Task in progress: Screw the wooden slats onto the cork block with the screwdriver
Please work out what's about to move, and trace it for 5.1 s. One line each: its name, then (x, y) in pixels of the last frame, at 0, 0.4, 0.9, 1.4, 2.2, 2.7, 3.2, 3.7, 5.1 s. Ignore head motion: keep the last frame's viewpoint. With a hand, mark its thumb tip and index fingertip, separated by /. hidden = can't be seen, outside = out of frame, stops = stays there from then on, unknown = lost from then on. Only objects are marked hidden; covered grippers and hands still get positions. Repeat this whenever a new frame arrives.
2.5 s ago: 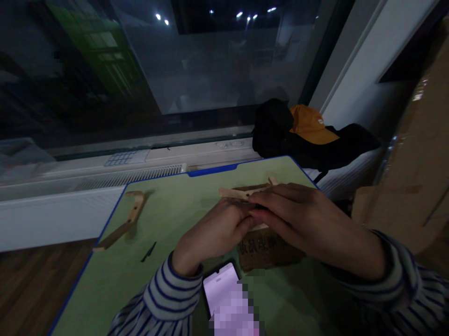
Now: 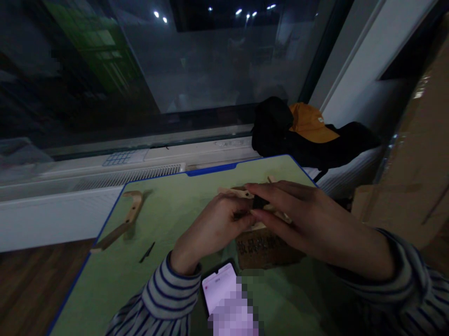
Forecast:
left hand: (261, 215)/(264, 219) (261, 217)/(262, 225) (254, 220)/(267, 225) (261, 221)/(269, 223) (262, 219)/(265, 222) (260, 218)/(274, 217) (260, 219)/(268, 220) (257, 218)/(262, 222) (256, 218)/(264, 222)
right hand: (261, 211)/(244, 191) (263, 211)/(245, 197) (258, 211)/(250, 198) (259, 211)/(250, 198) (262, 211)/(248, 196) (258, 211)/(253, 198) (261, 213)/(244, 192) (261, 212)/(241, 193) (260, 210)/(243, 197)

